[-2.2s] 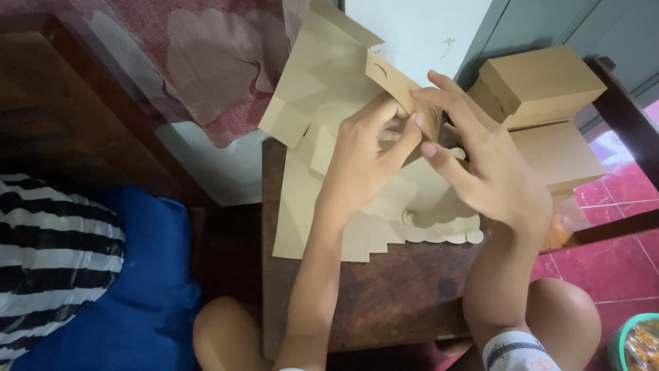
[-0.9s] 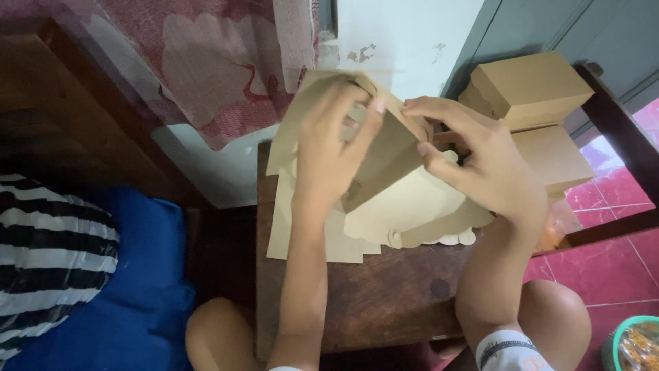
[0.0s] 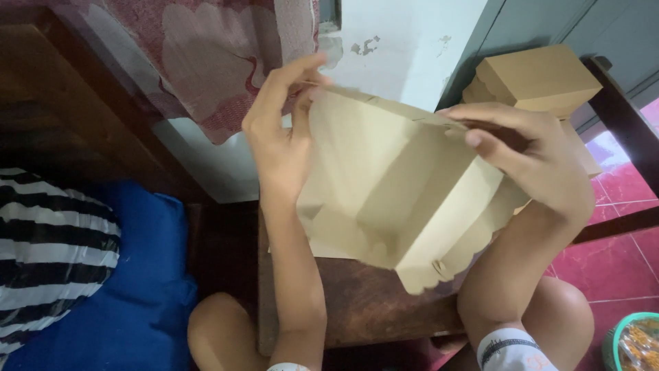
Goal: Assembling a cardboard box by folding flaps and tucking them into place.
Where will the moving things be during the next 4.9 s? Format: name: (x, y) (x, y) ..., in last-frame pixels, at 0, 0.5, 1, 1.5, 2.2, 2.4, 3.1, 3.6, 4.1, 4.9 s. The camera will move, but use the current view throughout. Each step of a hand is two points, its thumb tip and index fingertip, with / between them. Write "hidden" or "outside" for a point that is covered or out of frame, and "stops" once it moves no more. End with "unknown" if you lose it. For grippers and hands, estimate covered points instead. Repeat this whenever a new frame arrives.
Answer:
brown cardboard box with scalloped lid: (402, 180) (412, 159) (408, 128) (409, 115) (403, 105) (404, 100) (390, 103) (388, 106) (386, 133) (389, 137)
left hand: (301, 95)/(323, 61) (360, 118)/(351, 108) (302, 84)/(314, 80) (333, 77)/(352, 98) (358, 90)/(369, 63) (355, 85)/(372, 63) (370, 87)/(383, 93) (400, 107)/(366, 133) (391, 97)/(397, 103) (388, 90)/(395, 97)
right hand: (466, 133)/(447, 116) (455, 124)/(445, 103) (463, 109)/(461, 86) (451, 127)/(453, 100) (443, 123)/(449, 104) (429, 128)/(439, 104) (404, 139)/(412, 99) (407, 116)/(407, 84) (421, 96)/(418, 80) (428, 92)/(419, 86)

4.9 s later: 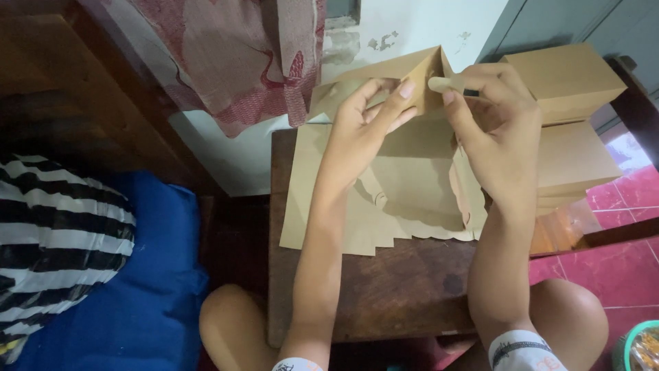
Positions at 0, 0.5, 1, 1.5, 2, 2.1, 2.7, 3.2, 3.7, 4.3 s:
brown cardboard box with scalloped lid: (407, 134) (411, 134) (411, 137) (414, 137) (413, 138) (413, 138) (406, 136) (406, 137) (398, 137) (396, 142)
left hand: (409, 86)/(414, 94) (411, 96)/(413, 108) (409, 98)/(413, 109) (411, 99)/(412, 111) (415, 99)/(422, 101) (414, 100)/(420, 105) (417, 101)/(418, 110) (417, 103)/(420, 110) (415, 98)/(420, 103) (411, 94)/(417, 95)
right hand: (449, 89)/(440, 82) (451, 91)/(442, 84) (446, 94)/(439, 87) (444, 94)/(439, 90) (447, 90)/(440, 91) (447, 90)/(438, 91) (433, 93)/(438, 104) (432, 90)/(438, 98) (448, 85)/(442, 127) (446, 86)/(443, 79)

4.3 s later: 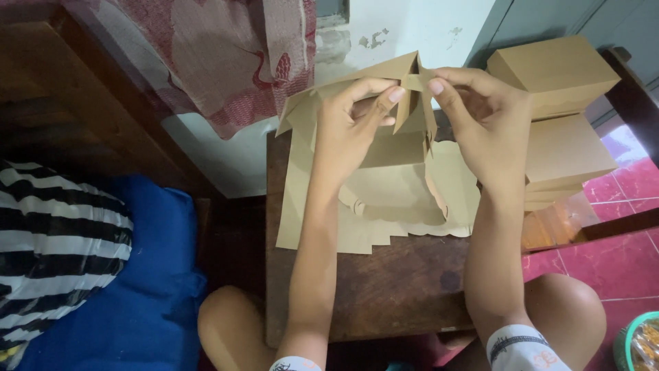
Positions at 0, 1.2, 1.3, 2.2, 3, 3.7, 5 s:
brown cardboard box with scalloped lid: (386, 139) (398, 138) (398, 138) (399, 141) (391, 143) (396, 147) (408, 138)
left hand: (399, 90)/(406, 91) (407, 90)/(413, 96) (408, 89)/(415, 98) (407, 91)/(415, 102) (396, 92)/(400, 98) (414, 114)/(401, 101) (344, 98)/(318, 59)
right hand: (435, 81)/(432, 74) (418, 98)/(424, 61) (419, 98)/(428, 61) (413, 96)/(427, 61) (397, 128)/(411, 65) (403, 139)/(415, 68) (487, 100)/(516, 36)

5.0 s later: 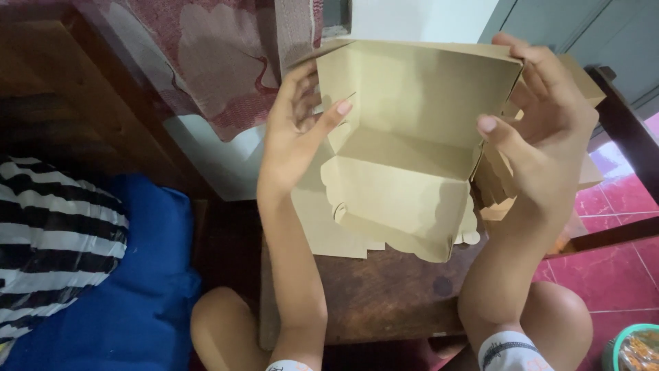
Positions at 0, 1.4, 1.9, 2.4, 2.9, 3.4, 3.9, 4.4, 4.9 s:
brown cardboard box with scalloped lid: (407, 144) (402, 169) (396, 169) (389, 158) (387, 148) (389, 145) (403, 146) (406, 138) (401, 137)
left hand: (346, 104)/(321, 66) (373, 122)/(391, 70) (367, 116)/(385, 86) (361, 115)/(380, 89) (353, 88)/(358, 66) (370, 93)/(382, 73) (393, 99)/(401, 94) (405, 94)/(405, 90) (400, 93)/(401, 89)
right hand: (482, 110)/(510, 51) (449, 89)/(432, 73) (466, 121)/(449, 120) (451, 115)/(408, 119) (417, 97)/(434, 69) (428, 109)/(420, 77) (424, 97)/(440, 83) (416, 104)/(436, 91) (412, 105)/(431, 90)

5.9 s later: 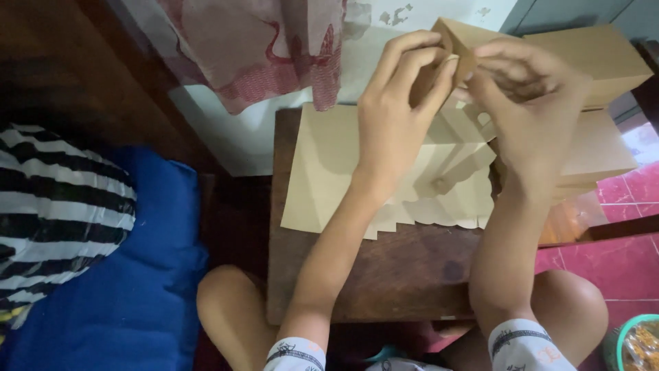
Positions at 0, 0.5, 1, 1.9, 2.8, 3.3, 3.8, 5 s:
brown cardboard box with scalloped lid: (453, 113) (457, 116) (476, 115) (424, 140) (436, 143) (429, 137) (446, 102) (401, 78)
left hand: (449, 63)/(445, 58) (471, 79)/(460, 64) (456, 96)/(459, 56) (393, 66)/(395, 38) (365, 78)/(371, 36) (371, 70)/(370, 63) (364, 120)/(364, 63) (308, 60)/(343, 36)
right hand: (474, 72)/(474, 51) (475, 63)/(486, 51) (474, 66)/(478, 56) (443, 98)/(466, 56) (527, 57)/(538, 33) (509, 66)/(541, 35) (573, 31)/(600, 6) (464, 71)/(503, 58)

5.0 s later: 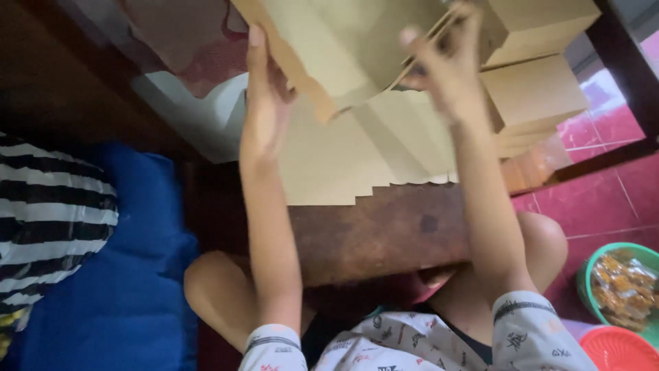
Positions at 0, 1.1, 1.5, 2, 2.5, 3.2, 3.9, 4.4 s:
brown cardboard box with scalloped lid: (350, 46) (305, 96) (312, 99) (331, 95) (343, 108) (357, 128) (345, 107) (354, 119)
left hand: (256, 37)/(290, 10) (241, 83)/(257, 73) (225, 87)/(246, 71) (247, 95)/(267, 84) (268, 102)/(285, 97) (336, 158)/(327, 96) (318, 108)/(305, 91) (318, 116)/(313, 102)
right hand: (407, 34)/(443, 19) (361, 195)/(357, 183) (355, 196)/(349, 180) (361, 174)/(349, 166) (413, 108)/(418, 93) (402, 130)/(405, 127) (409, 123)/(399, 115) (405, 122)/(402, 129)

